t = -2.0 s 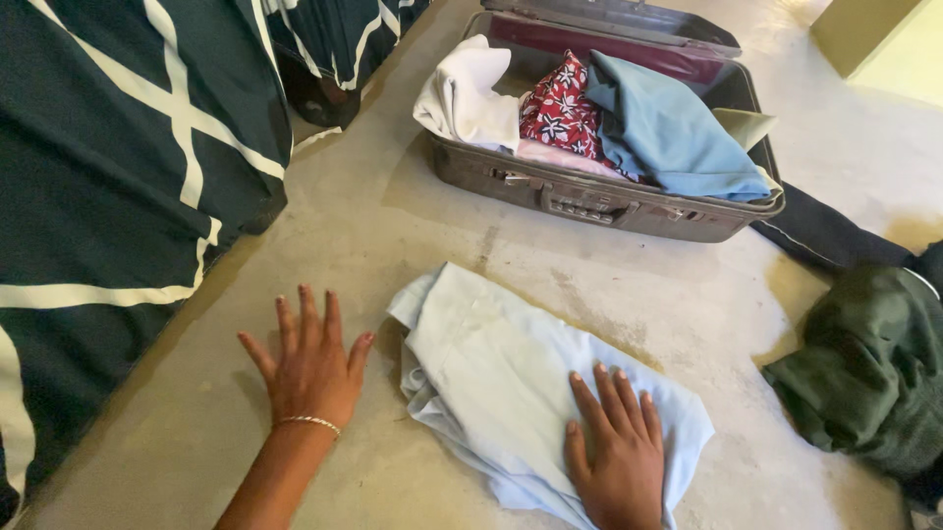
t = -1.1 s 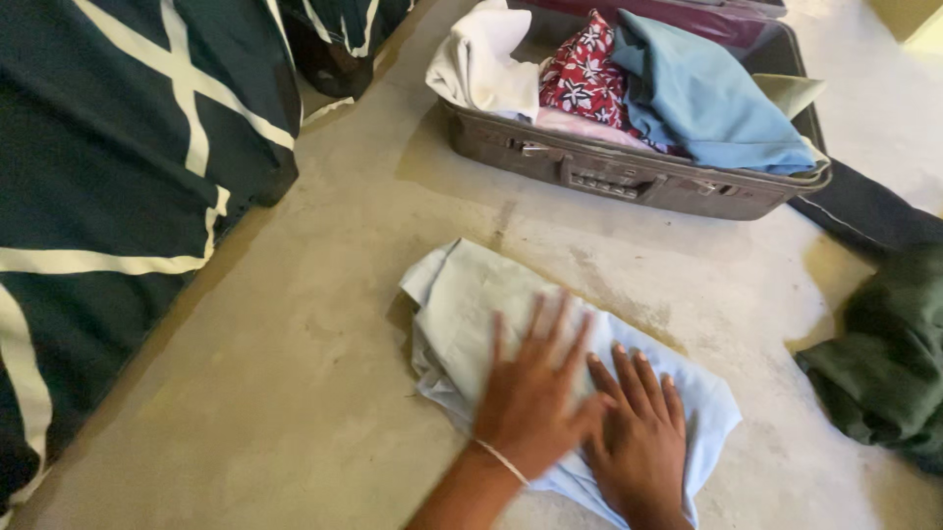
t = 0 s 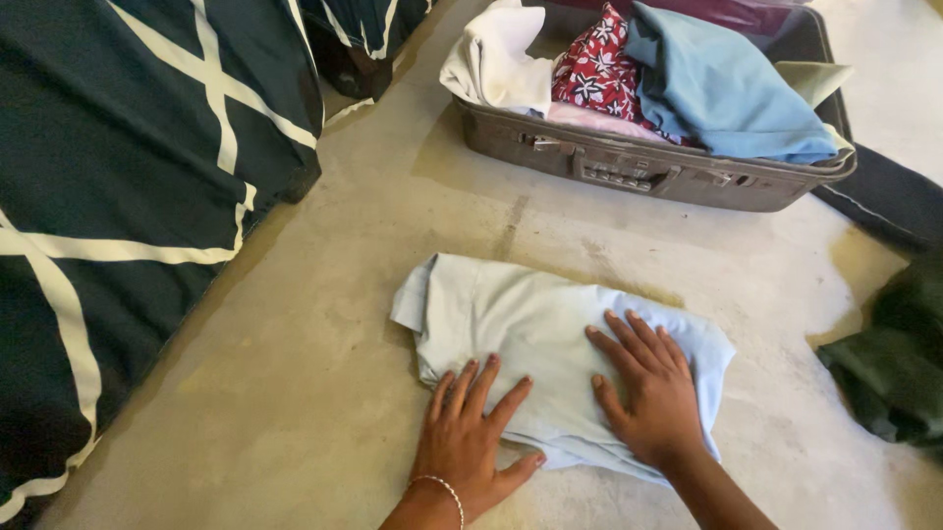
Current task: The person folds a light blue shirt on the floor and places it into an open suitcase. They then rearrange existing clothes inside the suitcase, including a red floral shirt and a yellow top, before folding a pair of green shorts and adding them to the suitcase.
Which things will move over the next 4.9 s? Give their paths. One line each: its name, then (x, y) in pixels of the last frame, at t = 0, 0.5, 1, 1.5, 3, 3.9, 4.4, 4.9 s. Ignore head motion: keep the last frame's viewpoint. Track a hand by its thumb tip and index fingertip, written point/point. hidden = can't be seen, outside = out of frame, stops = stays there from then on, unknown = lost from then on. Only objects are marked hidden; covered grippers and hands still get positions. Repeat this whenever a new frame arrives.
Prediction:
light blue shirt: (563, 364) (567, 357) (563, 343) (580, 354) (543, 351) stops
left hand: (534, 455)/(523, 375) (520, 421)/(517, 365) (519, 410)/(517, 356) (521, 419)/(514, 367) (548, 432)/(542, 369) (573, 340)/(543, 277) (416, 312)/(380, 267) (555, 343)/(530, 286)
right hand: (599, 377)/(592, 327) (572, 336)/(583, 295) (670, 350)/(707, 302) (526, 362)/(540, 304) (604, 379)/(632, 327) (596, 387)/(624, 332) stops

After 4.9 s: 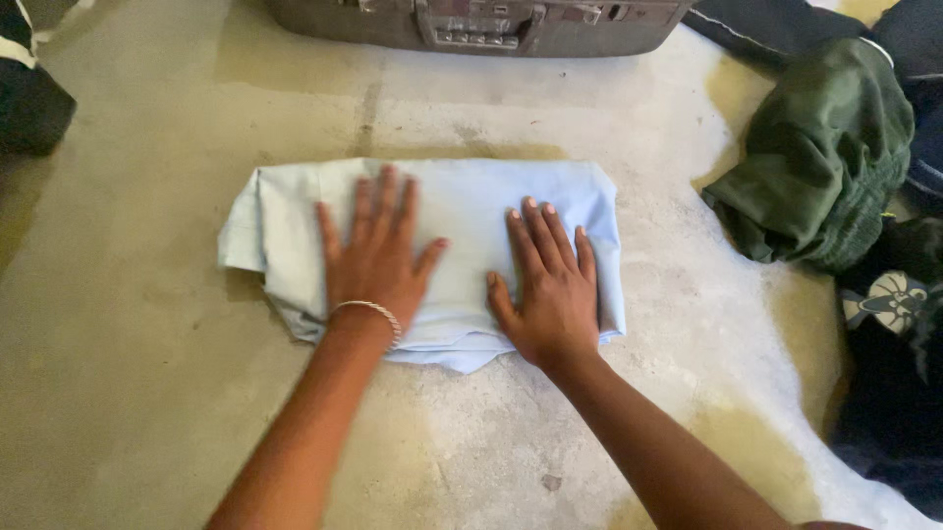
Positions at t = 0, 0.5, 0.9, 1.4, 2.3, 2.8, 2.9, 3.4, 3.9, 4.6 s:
light blue shirt: (435, 258) (435, 258) (435, 258) (435, 258) (435, 258) (462, 250) (463, 249) (386, 224) (342, 233) (384, 244)
gray hard-shell suitcase: (479, 21) (479, 21) (479, 21) outside outside stops
left hand: (444, 237)/(405, 175) (418, 297)/(392, 227) (423, 286)/(397, 223) (424, 280)/(397, 230) (420, 289)/(392, 223) (416, 290)/(388, 218) (417, 290)/(390, 218) (418, 298)/(395, 223) (393, 278)/(369, 249) (424, 245)/(420, 217)
right hand: (499, 280)/(518, 214) (489, 270)/(513, 206) (496, 197)/(510, 166) (466, 30)/outside (423, 251)/(430, 173) (578, 237)/(604, 237) (576, 244)/(589, 251) (429, 202)/(452, 146) (281, 246)/(293, 172) (396, 197)/(405, 220)

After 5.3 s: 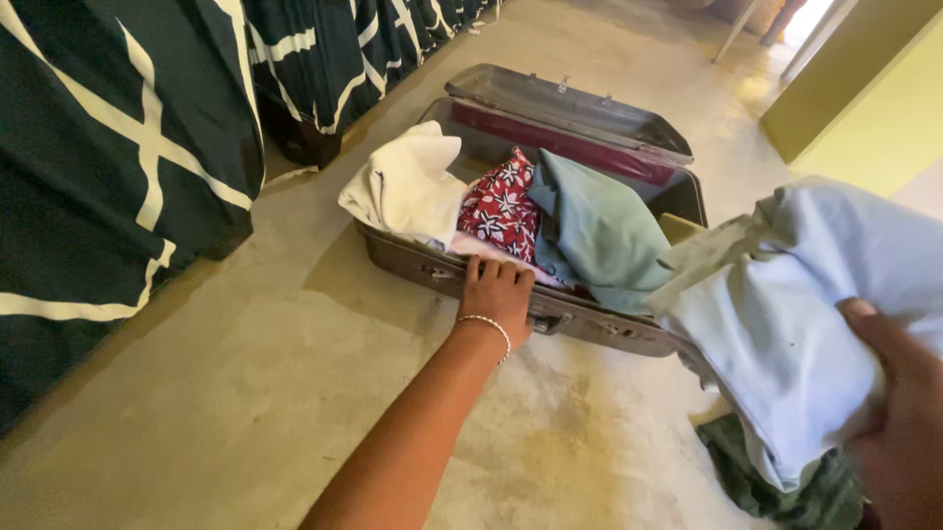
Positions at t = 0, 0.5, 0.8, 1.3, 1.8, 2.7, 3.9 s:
light blue shirt: (803, 317) (792, 174) (688, 110) (596, 184) (597, 166) (556, 170) (555, 162)
gray hard-shell suitcase: (538, 221) (534, 244) (524, 247) (545, 213) stops
cream white garment: (404, 187) (404, 187) (404, 187) (404, 187) (404, 187) (421, 178) (443, 204)
left hand: (531, 319)/(526, 277) (534, 372)/(523, 320) (508, 362)/(502, 322) (513, 226)/(512, 194) (512, 225)/(504, 196) (407, 171)/(414, 160) (436, 212)/(418, 179)
right hand: (821, 366)/(835, 304) (815, 191)/(822, 191) (711, 145)/(707, 154) (620, 224)/(607, 230) (624, 203)/(615, 212) (591, 208)/(582, 220) (588, 205)/(574, 217)

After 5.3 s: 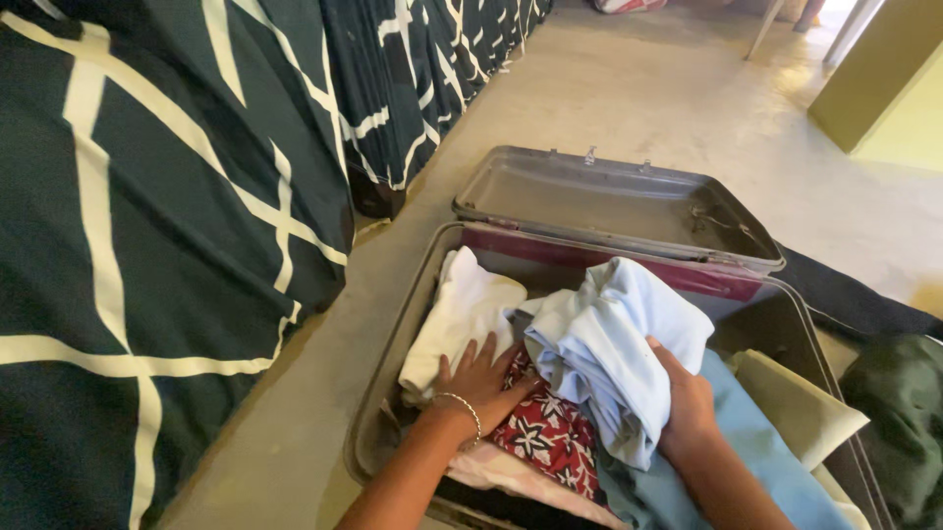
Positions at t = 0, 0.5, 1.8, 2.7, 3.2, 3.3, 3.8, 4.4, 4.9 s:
light blue shirt: (616, 350) (541, 248) (472, 298) stops
cream white garment: (460, 324) (438, 374) stops
steel blue garment: (729, 456) (729, 456) (729, 456) (698, 445) (689, 437) (703, 435) (712, 432) (622, 301) (633, 276)
left hand: (534, 384)/(515, 341) (475, 387)/(457, 331) (472, 393)/(453, 342) (562, 498)/(550, 414) (549, 476)/(543, 413) (551, 472)/(545, 409) (538, 439)/(515, 371) stops
right hand: (654, 341)/(636, 345) (567, 236)/(558, 239) (459, 329)/(468, 275) (675, 385)/(669, 398) (660, 396)/(660, 367) (590, 427)/(627, 374) (677, 383)/(673, 374) (629, 310)/(617, 286) (676, 266)/(663, 243)

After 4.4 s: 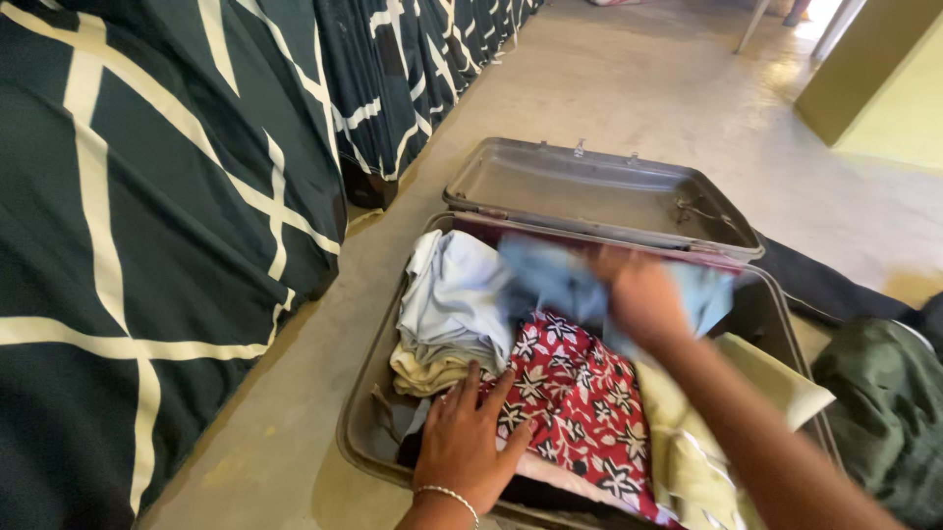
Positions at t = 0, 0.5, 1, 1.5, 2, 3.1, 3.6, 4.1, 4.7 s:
steel blue garment: (611, 291) (622, 267) (602, 302) (608, 314) (684, 321) stops
pale yellow top: (722, 427) (722, 427) (722, 427) (722, 427) (727, 414) (574, 296) (580, 297) stops
left hand: (529, 427)/(507, 365) (528, 427)/(509, 363) (529, 422)/(510, 364) (524, 422)/(511, 361) (526, 421)/(509, 368) (525, 418)/(506, 365) (521, 419)/(503, 366) (519, 419)/(498, 367) (511, 410)/(494, 352)
right hand: (619, 301)/(607, 277) (665, 256)/(652, 233) (603, 347)/(590, 322) (563, 316)/(570, 308) (654, 417)/(655, 383) (607, 331)/(579, 296) (596, 339)/(575, 299) (524, 337)/(528, 286) (553, 393)/(552, 371)

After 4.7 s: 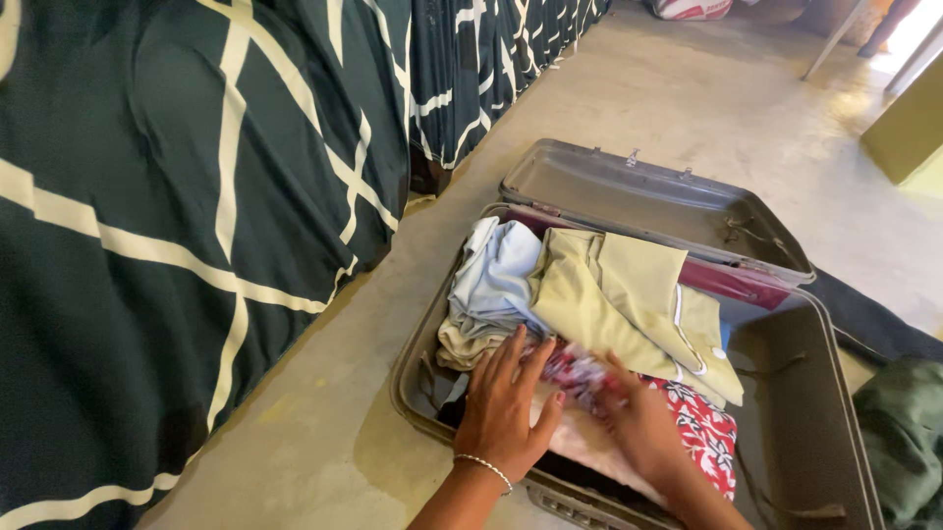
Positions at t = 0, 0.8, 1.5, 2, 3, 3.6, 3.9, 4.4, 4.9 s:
red floral shirt with pink garment: (626, 420) (636, 411) (605, 371) (567, 385) (548, 402) (549, 403) (543, 410) (570, 407) (570, 407)
left hand: (558, 396)/(547, 338) (548, 387)/(529, 339) (424, 305)/(461, 309) (466, 345)/(485, 295) (513, 446)/(534, 349) (502, 460)/(558, 354) (509, 463)/(561, 359) (577, 316)/(546, 289) (565, 333)/(540, 304)
right hand: (595, 389)/(595, 368) (578, 407)/(586, 382) (560, 387)/(568, 331) (496, 448)/(484, 387) (563, 463)/(559, 376) (587, 481)/(583, 379) (587, 477)/(583, 382) (669, 349)/(712, 325) (706, 323)/(695, 330)

